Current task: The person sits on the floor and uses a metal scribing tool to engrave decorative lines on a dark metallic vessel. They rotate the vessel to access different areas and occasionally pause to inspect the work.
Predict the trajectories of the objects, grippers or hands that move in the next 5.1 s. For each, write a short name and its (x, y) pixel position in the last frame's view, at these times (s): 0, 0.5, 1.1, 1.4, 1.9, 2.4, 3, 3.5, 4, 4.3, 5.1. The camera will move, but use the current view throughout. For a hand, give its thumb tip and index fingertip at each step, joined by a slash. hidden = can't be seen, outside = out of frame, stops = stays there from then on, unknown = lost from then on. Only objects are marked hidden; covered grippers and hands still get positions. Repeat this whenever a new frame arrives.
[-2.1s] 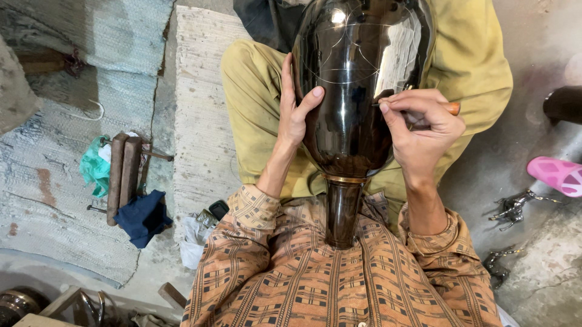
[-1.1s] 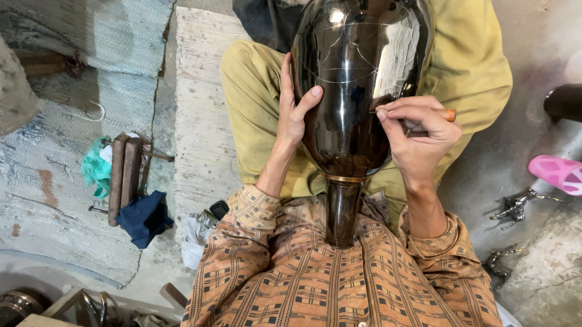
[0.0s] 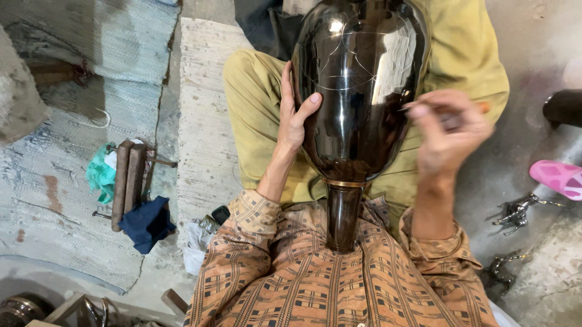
orange-handled scribing tool: (447, 109) (505, 167) hidden hidden hidden hidden hidden hidden hidden hidden hidden
black metal divider compass: hidden hidden hidden hidden hidden (410, 208) (389, 251) (402, 228) (400, 218) (398, 217) (394, 192)
left hand: (317, 97)/(290, 61) (317, 99)/(292, 63) (312, 99)/(289, 67) (312, 109)/(291, 79) (317, 118)/(294, 86) (345, 157)/(342, 130) (375, 234)/(384, 237) (382, 223)/(388, 225) (386, 219)/(391, 224) (385, 218)/(392, 223) (382, 211)/(375, 220)
right hand: (418, 104)/(426, 98) (488, 160)/(491, 148) (419, 168)/(420, 164) (379, 178)/(372, 175) (377, 178)/(375, 187) (419, 214)/(423, 206) (433, 200)/(417, 200) (379, 256)/(425, 177) (390, 233)/(410, 182) (389, 232)/(405, 181) (397, 199)/(389, 162)

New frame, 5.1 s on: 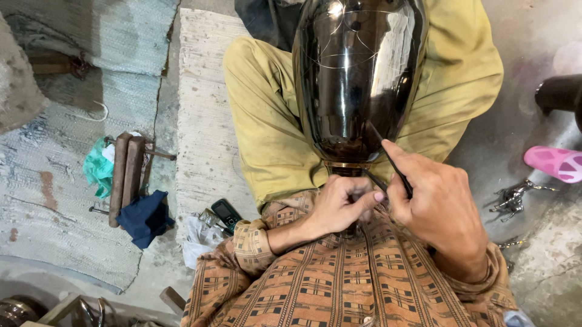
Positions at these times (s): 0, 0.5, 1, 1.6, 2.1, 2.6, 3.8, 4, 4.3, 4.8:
left hand: (379, 193)/(372, 203) (363, 171)/(362, 163) (361, 169)/(362, 163) (359, 168)/(352, 147) (358, 167)/(348, 151) (358, 167)/(348, 151) (357, 166)/(348, 151) (358, 166)/(348, 149) (359, 170)/(347, 153) (327, 148)/(338, 115)
right hand: (394, 175)/(387, 138) (399, 163)/(386, 134) stops

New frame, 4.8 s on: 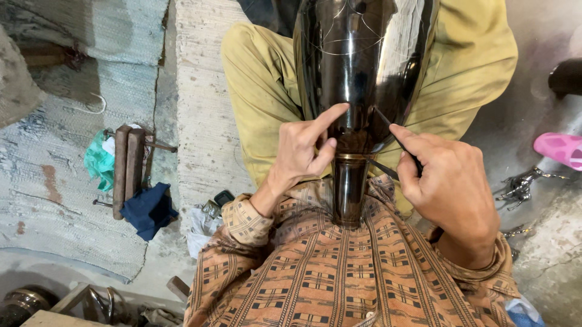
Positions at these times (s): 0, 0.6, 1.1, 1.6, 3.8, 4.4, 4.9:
dark glossy metal vase: (361, 71) (360, 71) (364, 70) (363, 68) (402, 77) (443, 122) (435, 72)
black metal divider compass: (398, 154) (396, 152) (398, 152) (396, 152) hidden hidden outside
left hand: (330, 140)/(342, 105) (344, 139)/(366, 101) (331, 141)/(343, 110) (346, 159)/(355, 148) unknown
right hand: (406, 154)/(393, 124) (406, 155)/(393, 125) (408, 154)/(395, 126) (408, 154)/(394, 125) (403, 234)/(433, 178) outside outside

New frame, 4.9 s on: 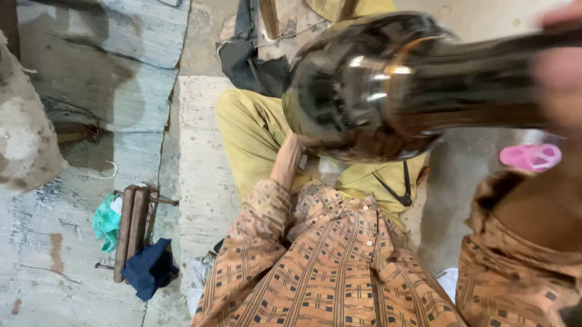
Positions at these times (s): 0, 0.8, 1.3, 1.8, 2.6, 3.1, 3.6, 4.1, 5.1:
dark glossy metal vase: (387, 89) (259, 65) (263, 62) (242, 55) (219, 57) (225, 53) stops
black metal divider compass: (399, 189) (399, 189) (396, 169) (295, 91) (259, 17) outside outside outside outside
left hand: (334, 108)/(341, 101) (175, 32)/outside (183, 26)/(94, 37) (179, 9)/(90, 6) outside (185, 4)/(141, 8) (176, 14)/(125, 11) (161, 12)/(118, 14) (169, 16)/(111, 19)
right hand: (500, 122)/(508, 94) (421, 104)/(434, 100) (400, 184)/(410, 169) (425, 129)/(425, 76) outside/(441, 6) outside outside outside outside

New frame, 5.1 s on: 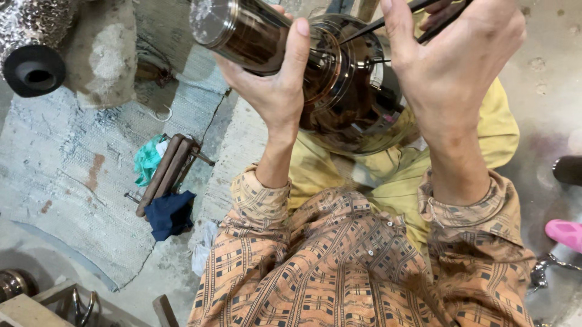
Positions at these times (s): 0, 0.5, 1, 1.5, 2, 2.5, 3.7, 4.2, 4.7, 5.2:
black metal divider compass: (418, 18) (420, 21) (423, 18) (421, 19) (425, 24) (425, 25) (419, 26) (427, 30) (427, 30) (419, 35)
left hand: (302, 28)/(251, 13) (307, 42)/(254, 17) (313, 55)/(281, 13) (313, 55)/(295, 22) (314, 47)/(297, 26) (317, 53)/(277, 14) (309, 58)/(238, 5) (306, 43)/(237, 14) (300, 47)/(235, 16) (291, 72)/(220, 37)
right hand: (404, 21)/(456, 1) (400, 19)/(451, 2) (400, 20)/outside (399, 36)/outside (406, 34)/outside (405, 38)/outside (399, 39)/(550, 2) (396, 46)/(550, 9) (389, 47)/(537, 14) (383, 51)/(517, 12)

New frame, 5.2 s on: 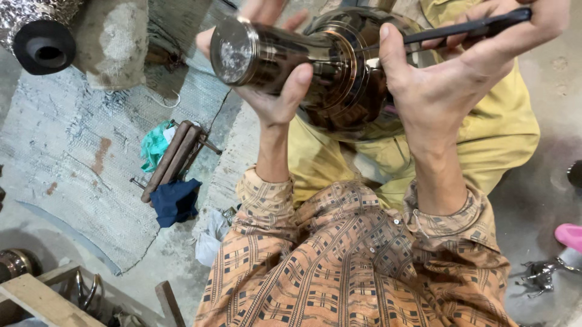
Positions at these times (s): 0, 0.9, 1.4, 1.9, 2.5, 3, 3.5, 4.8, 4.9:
black metal divider compass: (443, 34) (442, 40) (429, 42) (434, 40) (430, 47) (429, 49) (429, 46) (427, 52) (422, 52)
left hand: (304, 68)/(232, 28) (312, 63)/(244, 30) (296, 56)/(228, 38) (306, 65)/(237, 31) (295, 75)/(222, 40) (295, 57)/(230, 51) (298, 70)/(235, 41) (292, 87)/(225, 55) (292, 79)/(224, 48)
right hand: (401, 48)/(556, 16) (403, 48)/(542, 25) (391, 51)/(514, 24) (395, 48)/(542, 37) (393, 57)/(536, 31) (386, 50)/(487, 24) (390, 55)/(513, 32) (381, 54)/(480, 28) (382, 54)/(474, 32)

